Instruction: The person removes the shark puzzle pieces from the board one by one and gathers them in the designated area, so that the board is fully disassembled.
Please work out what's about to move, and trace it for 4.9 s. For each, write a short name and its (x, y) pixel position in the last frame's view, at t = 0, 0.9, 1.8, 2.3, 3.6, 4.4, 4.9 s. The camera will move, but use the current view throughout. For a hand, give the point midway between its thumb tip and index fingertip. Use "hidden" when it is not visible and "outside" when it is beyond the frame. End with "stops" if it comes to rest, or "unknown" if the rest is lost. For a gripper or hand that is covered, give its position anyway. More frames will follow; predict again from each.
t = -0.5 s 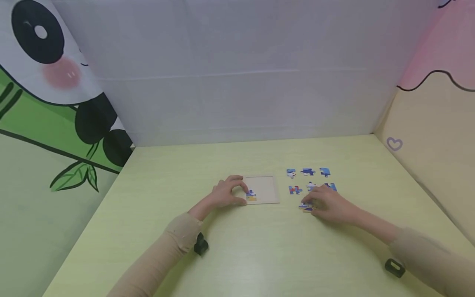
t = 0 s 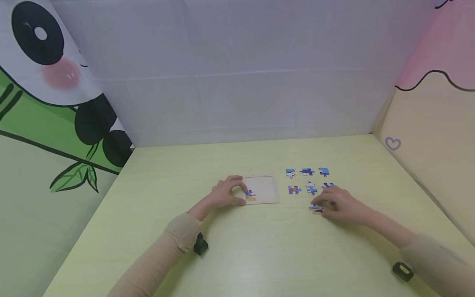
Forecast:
right hand: (309, 209) (312, 208) (310, 205) (278, 188) (246, 194) stops

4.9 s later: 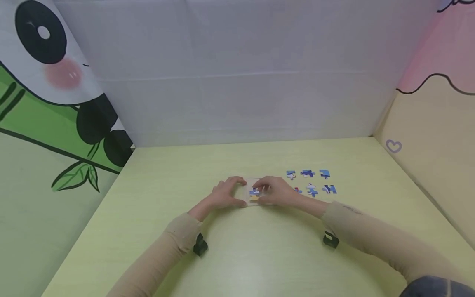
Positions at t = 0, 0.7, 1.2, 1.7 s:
blue and orange puzzle corner piece: (255, 195) (281, 203) (297, 206) (298, 210)
right hand: (249, 194) (275, 202) (292, 205) (292, 209)

